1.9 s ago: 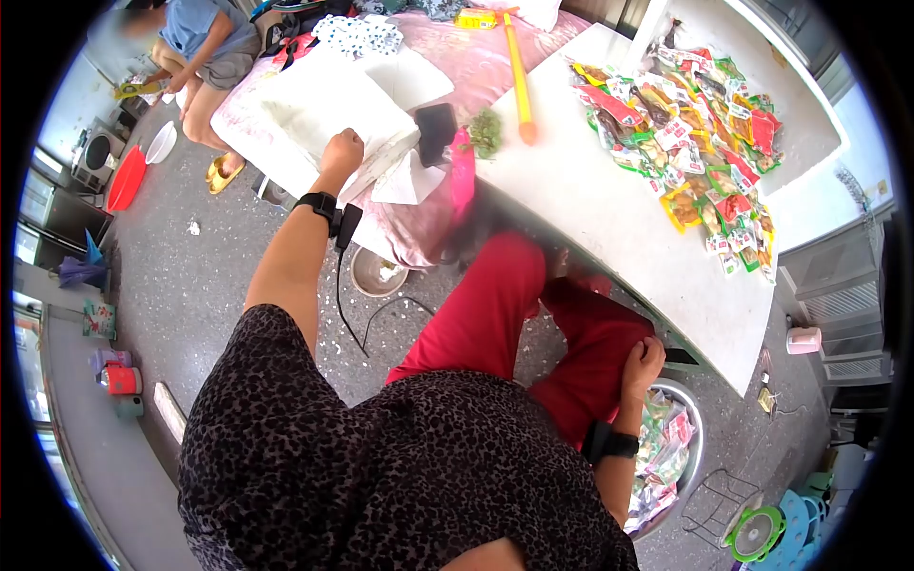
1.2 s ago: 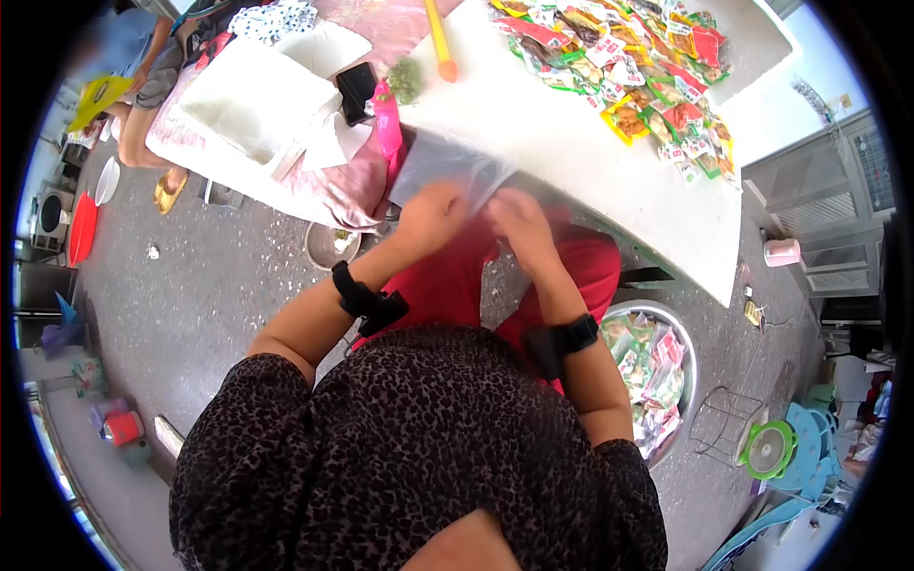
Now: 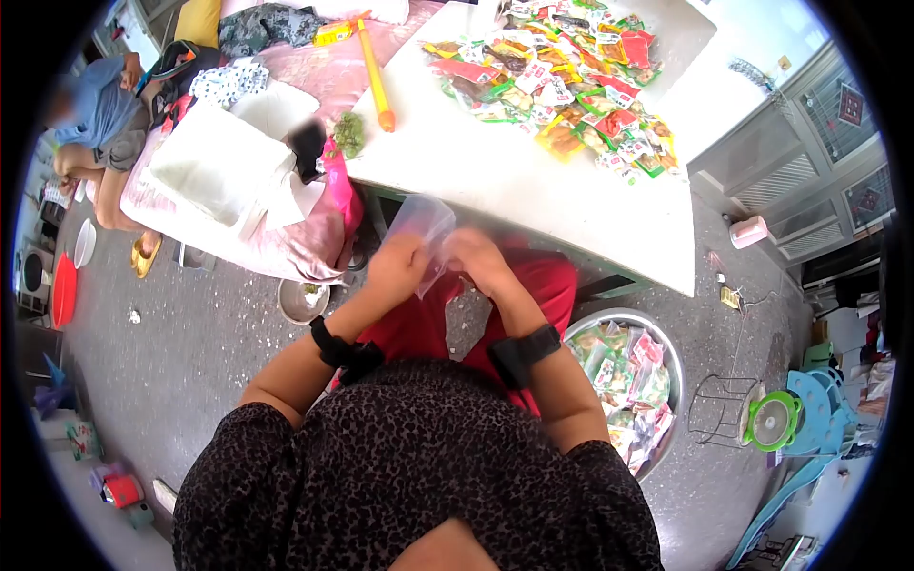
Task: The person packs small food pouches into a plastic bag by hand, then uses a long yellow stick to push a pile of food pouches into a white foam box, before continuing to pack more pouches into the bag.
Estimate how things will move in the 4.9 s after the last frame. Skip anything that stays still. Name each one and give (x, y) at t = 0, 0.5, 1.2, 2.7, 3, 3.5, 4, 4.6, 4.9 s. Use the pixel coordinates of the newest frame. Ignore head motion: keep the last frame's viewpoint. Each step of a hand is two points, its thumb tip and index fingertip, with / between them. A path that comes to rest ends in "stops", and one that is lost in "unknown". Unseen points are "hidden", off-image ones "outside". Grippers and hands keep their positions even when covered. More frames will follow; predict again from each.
clear plastic bag: (424, 237) (454, 163) (433, 151) (445, 163) stops
yellow food pouch: (561, 137) (561, 137) (554, 132) (530, 201) (529, 197) (525, 198) (526, 178) (537, 204) (541, 200)
left hand: (425, 252)/(421, 247) (455, 177)/(456, 175) (471, 185)/(468, 182) (488, 184)/(483, 182) (490, 189)/(493, 177) (487, 194)/(489, 190) (488, 188)/(484, 195) (488, 191)/(487, 183) (491, 185)/(488, 186)
right hand: (452, 243)/(445, 244) (491, 181)/(488, 176) (535, 151)/(548, 139) (546, 199)/(544, 182) (543, 194)/(543, 179) (552, 197)/(561, 188) (552, 185)/(561, 181) (567, 197)/(561, 189) (565, 195)/(559, 185)

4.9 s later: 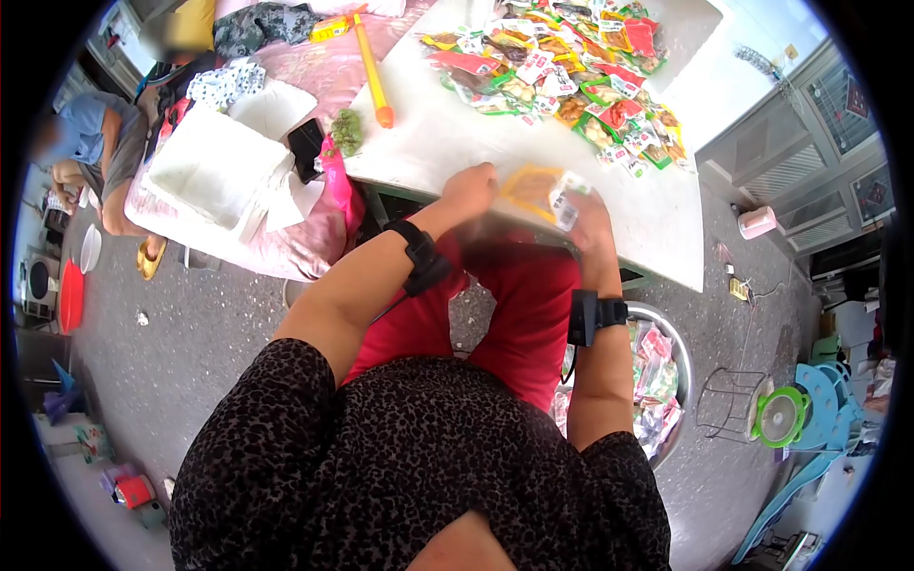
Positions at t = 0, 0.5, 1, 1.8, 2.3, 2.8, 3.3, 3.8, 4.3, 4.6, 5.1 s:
clear plastic bag: (448, 163) (452, 165) (456, 171) (468, 174) (460, 155) stops
yellow food pouch: (544, 196) (533, 192) (523, 193) (487, 178) (471, 156) (461, 150) stops
yellow food pouch: hidden hidden hidden hidden hidden hidden hidden (606, 134) (607, 137) (610, 142) (613, 166)
green food pouch: hidden hidden hidden hidden hidden (601, 134) (590, 122) (567, 167) (570, 175) stops
right hand: (569, 190)/(563, 179) (554, 191)/(553, 177) (540, 190)/(538, 173) (523, 188)/(521, 185) (508, 178)/(506, 176) (530, 162)/(531, 160) (590, 135)/(596, 126) (580, 164)/(579, 155) (619, 157)/(623, 150) (626, 165)/(625, 160) (638, 186)/(633, 188)

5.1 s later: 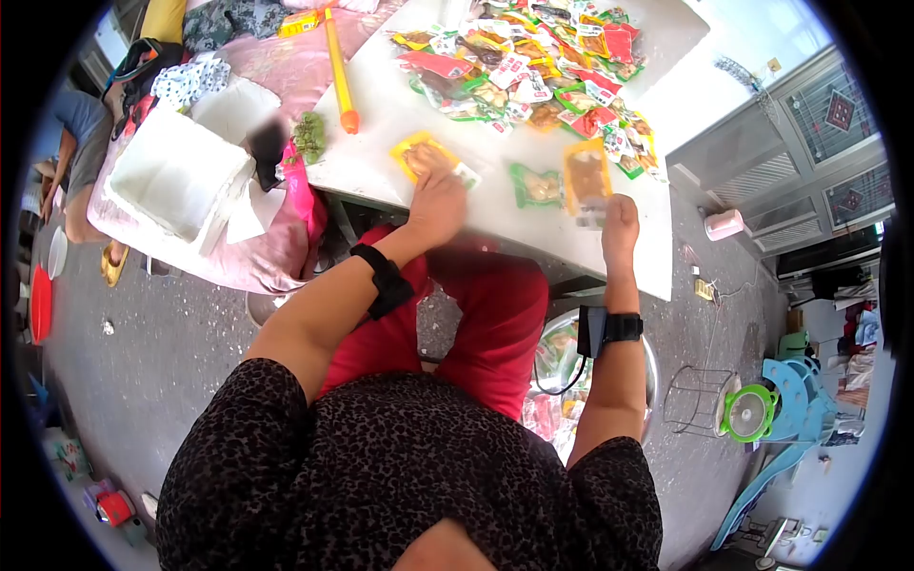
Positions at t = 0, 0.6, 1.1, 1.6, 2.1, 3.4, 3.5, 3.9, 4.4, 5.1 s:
clear plastic bag: (424, 160) (423, 165) (429, 171) (431, 176) (427, 177) (423, 182) (424, 183) (416, 184) (418, 170) (408, 162)
yellow food pouch: (430, 160) (424, 160) (428, 163) (431, 166) (427, 169) (415, 164) (417, 165) (415, 164) (417, 154) (415, 145)
yellow food pouch: (587, 180) (504, 218) (490, 225) (488, 227) (510, 231) (418, 192) (418, 193) (404, 182) (403, 170) (398, 164)
left hand: (461, 201)/(460, 191) (456, 186)/(454, 188) (464, 196)/(461, 196) (462, 204)/(458, 204) (460, 204)/(458, 203) (460, 213)/(457, 210) (462, 215)/(457, 213) (459, 218)/(456, 214) (453, 211)/(452, 194) (446, 208)/(451, 193)
right hand: (612, 200)/(606, 202) (541, 221)/(535, 223) (520, 213)/(513, 217) (512, 214)/(508, 219) (541, 220)/(534, 223) (477, 215)/(477, 211) (480, 214)/(478, 207) (455, 204)/(449, 196) (475, 190)/(470, 183) (539, 128)/(538, 123)

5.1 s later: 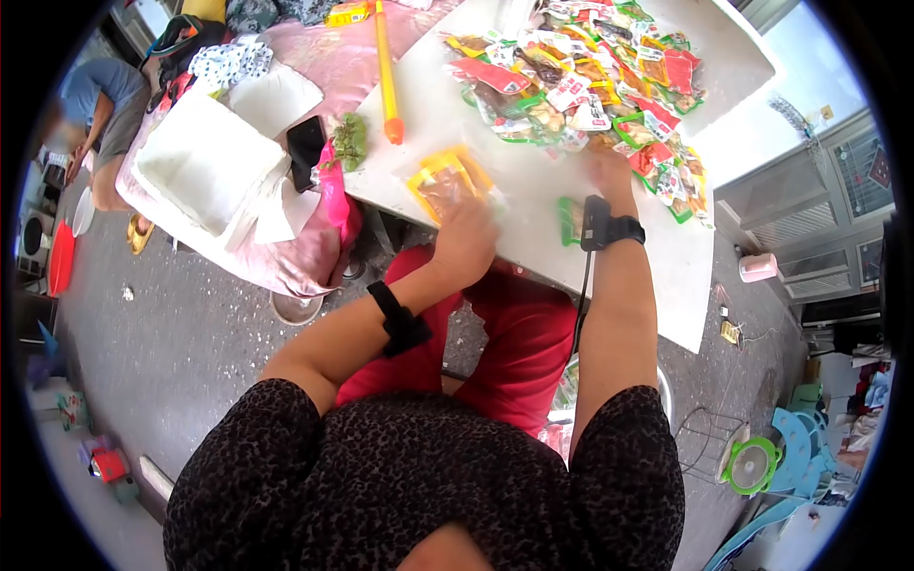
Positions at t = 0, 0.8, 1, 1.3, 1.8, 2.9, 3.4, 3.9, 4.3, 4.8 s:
clear plastic bag: (454, 188) (455, 202) (455, 202) (455, 202) (455, 207) (460, 205) (457, 200) (457, 196) (460, 198) (429, 210)
yellow food pouch: (444, 190) (446, 203) (446, 203) (446, 203) (448, 203) (436, 195) (426, 192) (430, 198) (431, 193) hidden
yellow food pouch: (603, 144) (575, 220) (548, 237) (527, 241) (560, 262) (491, 211) (472, 192) (469, 185) (467, 191) hidden
left hand: (489, 241)/(497, 226) (519, 259)/(517, 226) (521, 258)/(529, 232) (520, 264)/(530, 240) (508, 262)/(499, 240) (494, 252)/(504, 233) (498, 252)/(504, 238) (492, 254)/(496, 248) (471, 261)/(492, 239) (470, 222)/(471, 215)
right hand: (592, 157)/(592, 152) (583, 248)/(587, 244) (562, 264)/(565, 261) (556, 279)/(558, 267) (575, 287)/(573, 274) (523, 226)/(517, 221) (515, 223)/(512, 221) (495, 223)/(491, 222) (514, 236)/(518, 226) (551, 233)/(558, 223)

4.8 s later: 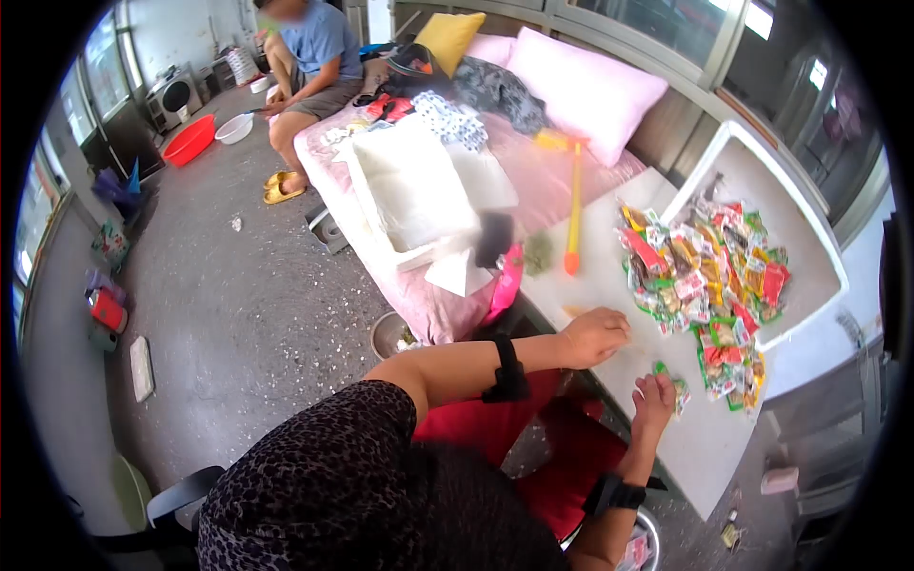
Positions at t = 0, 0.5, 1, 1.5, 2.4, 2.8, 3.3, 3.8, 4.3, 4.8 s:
clear plastic bag: (594, 328) (599, 408) (591, 443) (626, 496) outside hidden hidden hidden hidden hidden
long yellow stick with orange ends: (576, 204) (576, 204) (576, 204) (576, 204) (576, 204) (576, 204) (576, 204) (578, 201) (587, 275) (579, 316)
left hand: (614, 348)/(618, 343) (610, 389)/(612, 383) (583, 429)/(578, 422) (578, 417)/(584, 415) (537, 389)/(549, 381) (534, 381)/(545, 370) (527, 288)/(534, 275) (582, 263)/(583, 252) (587, 366)/(586, 345) (566, 437)/(584, 410)
right hand: (650, 379)/(656, 375) (635, 407)/(651, 382) (603, 446)/(606, 446) (635, 504)/(638, 500) outside (648, 488)/(652, 484) (625, 446)/(627, 441) (622, 446)/(625, 442) (628, 397)/(632, 391) (586, 387)/(578, 376)

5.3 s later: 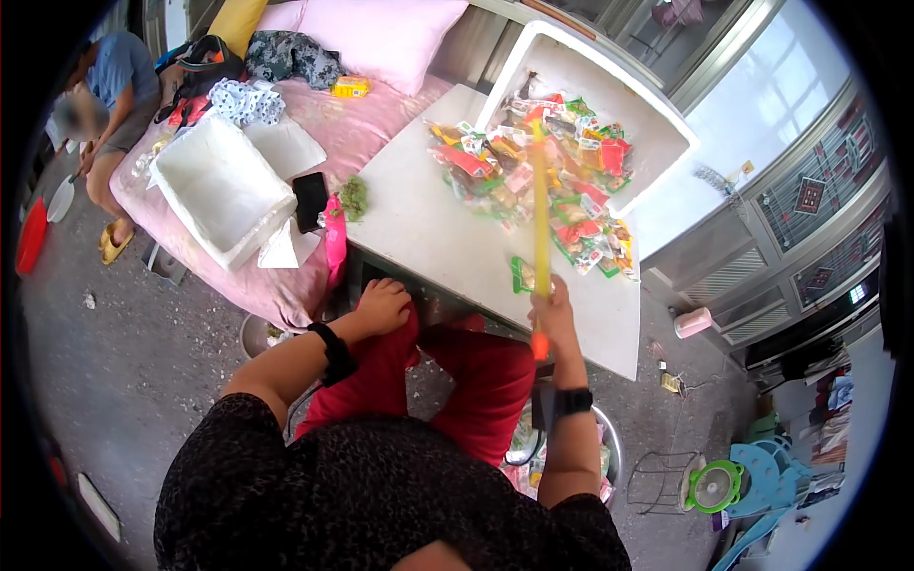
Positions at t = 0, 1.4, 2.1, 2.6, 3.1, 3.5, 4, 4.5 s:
long yellow stick with orange ends: (541, 228) (515, 225) (508, 275) (507, 277) (506, 263) (510, 254) stops
pile of colorful food pouches: (546, 174) (539, 176) (525, 171) (520, 171) stops
right hand: (534, 296)/(549, 275) (524, 290)/(533, 272) (519, 380)/(525, 356) (515, 375)/(522, 347) (509, 364)/(518, 338) (508, 355)/(520, 330) (510, 350)/(522, 327) (510, 346)/(522, 325)

